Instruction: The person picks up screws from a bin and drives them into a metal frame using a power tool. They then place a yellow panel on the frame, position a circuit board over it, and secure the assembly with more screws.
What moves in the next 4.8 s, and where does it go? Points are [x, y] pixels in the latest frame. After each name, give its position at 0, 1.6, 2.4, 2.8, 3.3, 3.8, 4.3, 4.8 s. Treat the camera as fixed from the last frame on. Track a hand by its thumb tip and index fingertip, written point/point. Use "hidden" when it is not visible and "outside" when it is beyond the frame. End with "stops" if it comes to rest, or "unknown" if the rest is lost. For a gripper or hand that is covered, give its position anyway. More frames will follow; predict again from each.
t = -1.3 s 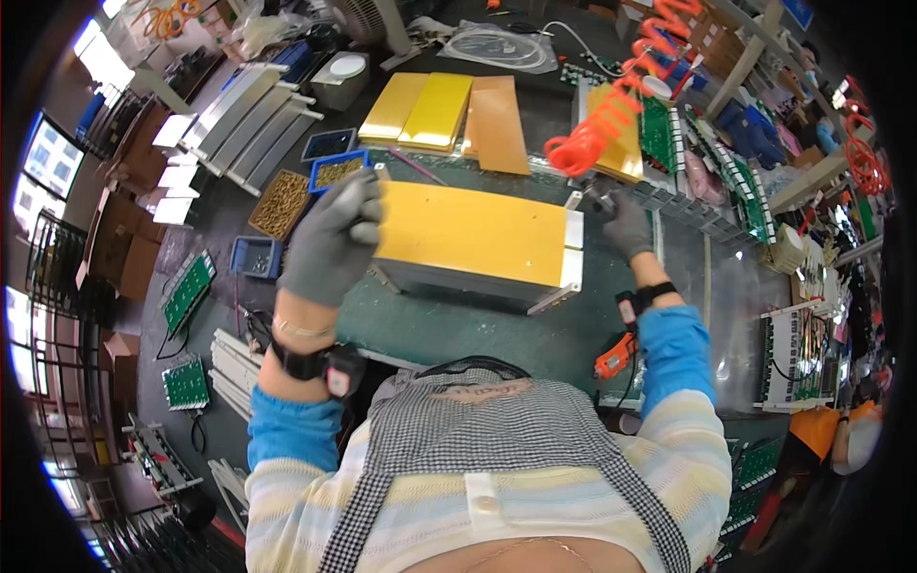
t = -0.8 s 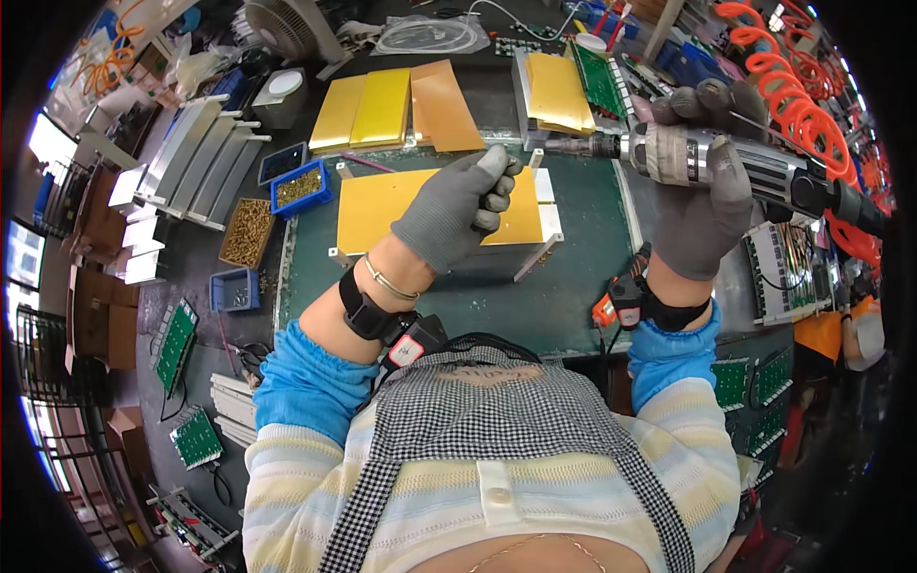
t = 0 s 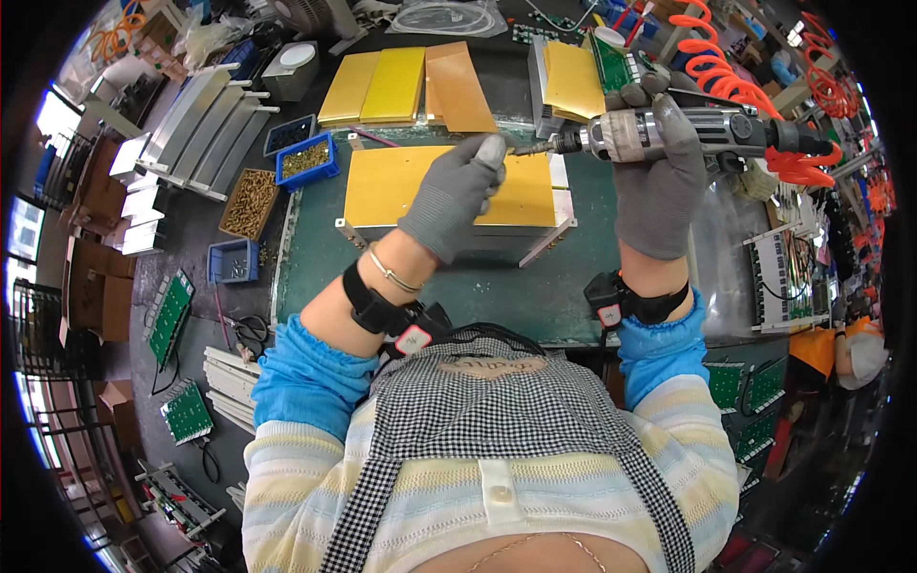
silver pneumatic screwdriver: [673, 133] [561, 67] [558, 71] [611, 44] [643, 102] [618, 115] [606, 116] [515, 107]
left hand: [514, 152]/[502, 144] [500, 238]/[488, 154] [501, 237]/[489, 154] [503, 238]/[491, 153] [451, 157]/[471, 151] [434, 160]/[452, 171] [442, 157]/[456, 172] [346, 156]/[341, 144]
right hand: [671, 106]/[672, 79] [520, 90]/[522, 70] [515, 96]/[519, 72] [564, 59]/[563, 30] [626, 83]/[625, 45] [595, 92]/[604, 55] [585, 91]/[593, 59] [478, 115]/[481, 71]

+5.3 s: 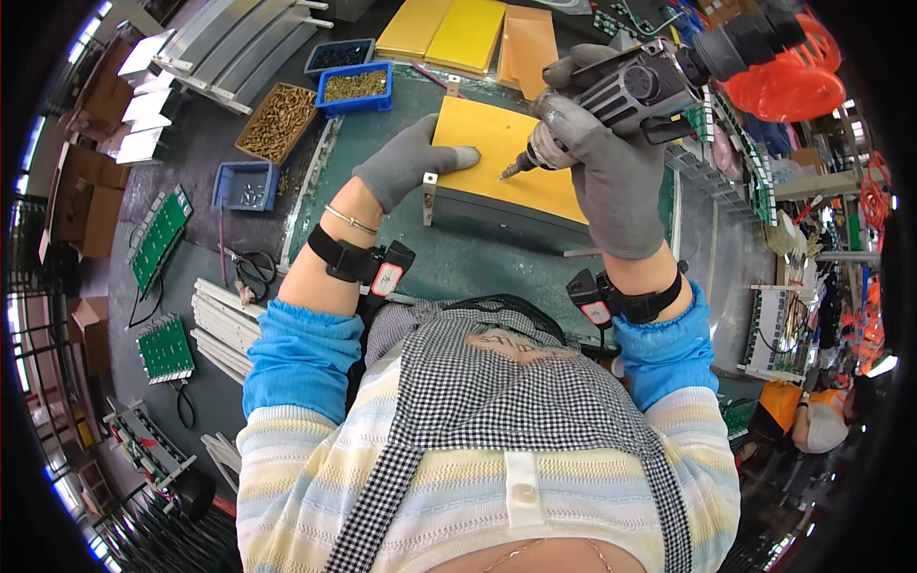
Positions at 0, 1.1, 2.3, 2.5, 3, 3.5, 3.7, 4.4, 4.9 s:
silver pneumatic screwdriver: [623, 97] [673, 75] [643, 63] [629, 62] [583, 37] [638, 37] [701, 74] [773, 185] [776, 211]
left hand: [476, 154]/[471, 130] [393, 117]/[414, 109] [449, 82]/[449, 86] [476, 115]/[463, 104] [483, 132]/[456, 108] [455, 111]/[454, 101] [396, 92]/[413, 79] [544, 119]/[560, 123] [597, 117]/[589, 133]
right hand: [559, 111]/[580, 60] [612, 68]/[617, 22] [615, 37]/[622, 25] [585, 51]/[601, 33] [527, 50]/[536, 22] [577, 36]/[587, 10] [668, 46]/[682, 21] [772, 156]/[773, 125] [771, 185]/[780, 154]

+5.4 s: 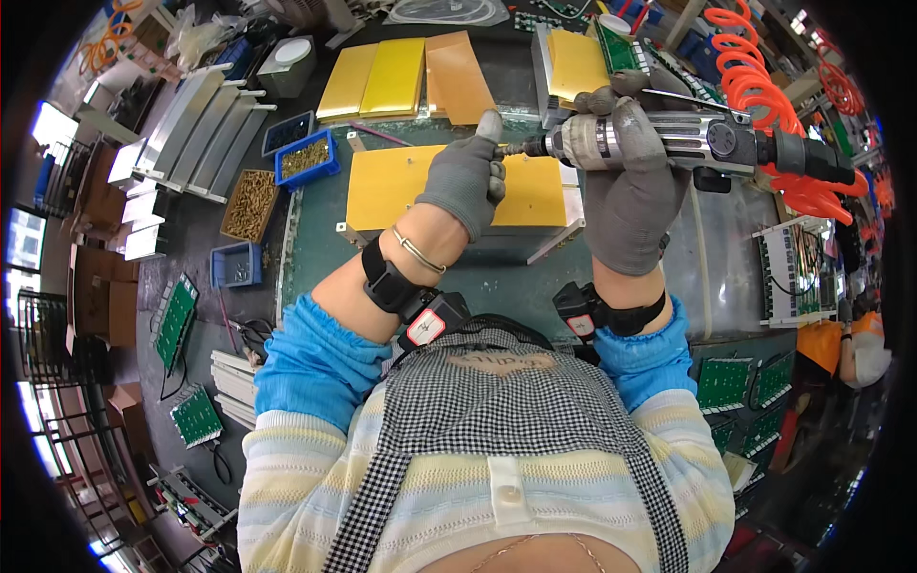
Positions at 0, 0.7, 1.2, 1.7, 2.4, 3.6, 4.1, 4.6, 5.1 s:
silver pneumatic screwdriver: [662, 142] [622, 142] [599, 124] [683, 108] hidden [573, 164] stops
green circuit board with copper strips: hidden hidden hidden hidden hidden [718, 388] [743, 392] [731, 327] [701, 219]
left hand: [490, 114]/[492, 146] [516, 234]/[518, 193] [517, 234]/[521, 201] [417, 168]/[429, 141] [262, 245]/[259, 249] [479, 242]/[488, 139] [488, 235]/[483, 134] [491, 201]/[480, 139] [519, 80]/[545, 97]
right hand: [621, 117]/[649, 72] [563, 146]/[585, 107] [542, 141]/[559, 98] [643, 129]/[651, 94] [596, 186]/[587, 160] [702, 391]/[697, 377] [729, 394]/[727, 395] [712, 364]/[715, 358] [738, 331]/[734, 287]

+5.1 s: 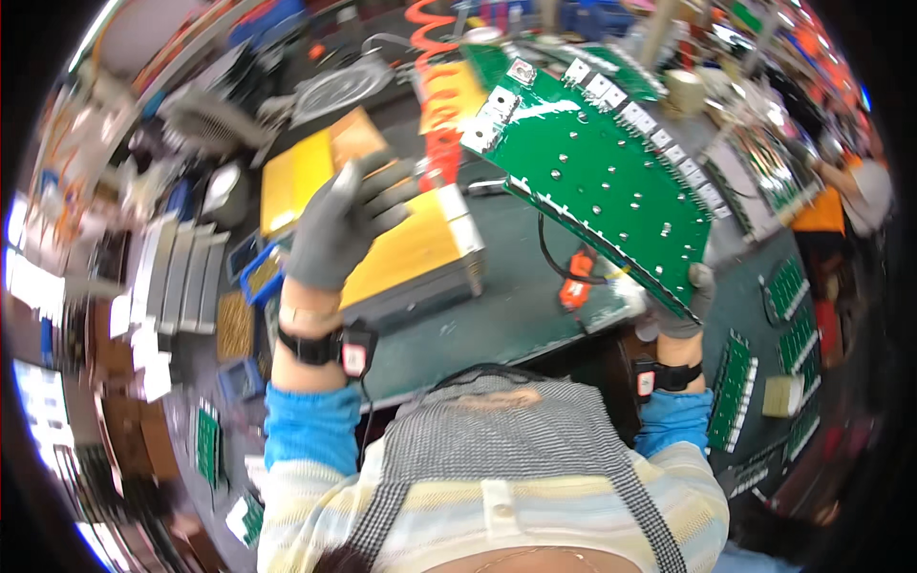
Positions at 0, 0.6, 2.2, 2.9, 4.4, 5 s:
green circuit board with copper strips: [602, 179] [499, 200] [666, 209] [557, 184] [438, 178] [397, 248]
left hand: [347, 166]/[388, 159] [321, 219]/[354, 204] [544, 236]/[548, 211] [414, 286]/[397, 207] [444, 289]/[421, 229] [267, 323]/[277, 311]
right hand: [692, 265]/[670, 224] [697, 211]/[692, 163] [780, 181]/[760, 166] [632, 220]/[608, 217] [525, 162]/[508, 164] [441, 177]/[435, 188]

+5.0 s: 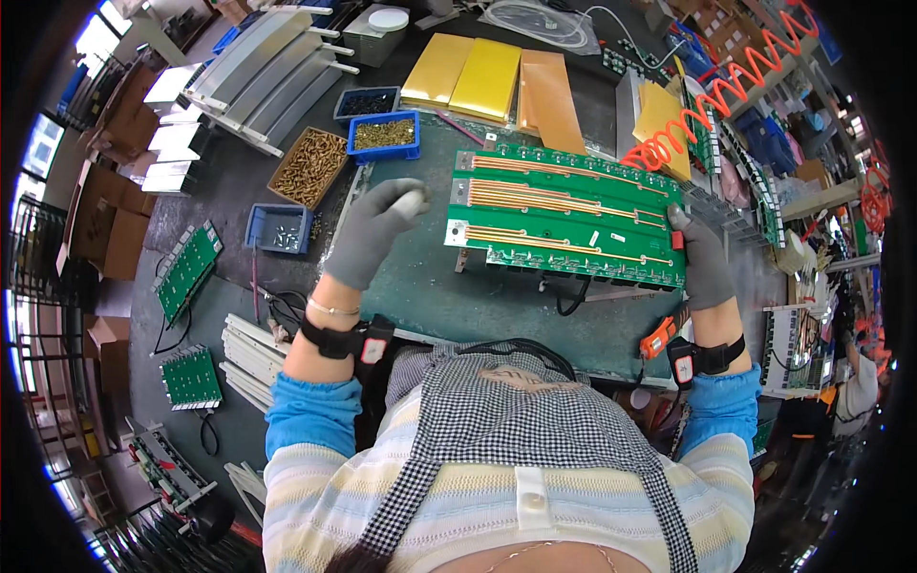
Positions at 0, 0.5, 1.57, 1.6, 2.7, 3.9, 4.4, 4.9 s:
orange and black electric screwdriver: [663, 334] [663, 334] [663, 334] [663, 334] [663, 334] [706, 323] [841, 324] [858, 261]
left hand: [412, 195]/[421, 188] [466, 165]/[473, 164] [453, 177]/[458, 181] [452, 178]/[456, 182] [427, 183]/[433, 181] [398, 143]/[392, 141] [370, 119]/[378, 117] [396, 114]/[419, 117]
right hand: [675, 207]/[653, 205] [679, 206]/[658, 203] [637, 265]/[644, 252] [637, 265]/[644, 253] [678, 269]/[676, 254] [709, 319]/[717, 308] [816, 301]/[832, 261] [852, 266]/[838, 176]

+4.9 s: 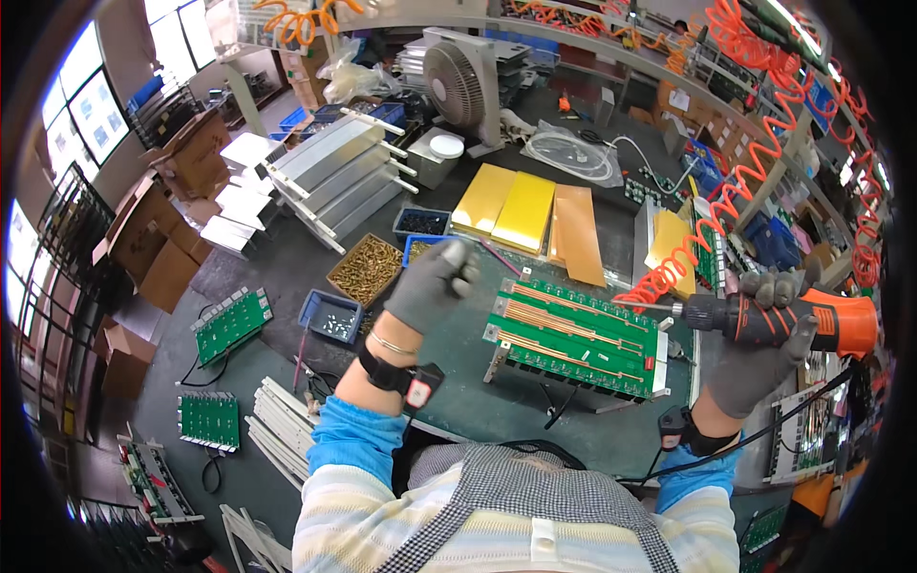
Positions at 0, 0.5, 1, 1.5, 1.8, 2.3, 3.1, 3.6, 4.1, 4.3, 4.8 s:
orange and black electric screwdriver: [785, 321] [803, 373] [799, 372] [791, 346] [779, 340] [765, 313] [734, 261] [729, 262] [725, 338] [722, 349] [725, 369]
left hand: [457, 242]/[473, 247] [614, 298]/[616, 320] [640, 319]/[629, 326] [607, 328]/[602, 299] [584, 362]/[584, 317] [585, 365]/[582, 321] [588, 367]/[584, 322] [570, 308]/[581, 300] [575, 320]/[588, 328] [569, 325]/[585, 331] [584, 361]/[587, 351]
right hand: [808, 329]/[799, 260] [815, 376]/[821, 299] [806, 372]/[801, 315] [809, 338]/[800, 303] [763, 328]/[765, 313] [742, 304]/[739, 293] [702, 269]/[700, 261] [715, 273]/[716, 229] [769, 328]/[747, 267] [762, 334]/[746, 284] [769, 355]/[767, 287]

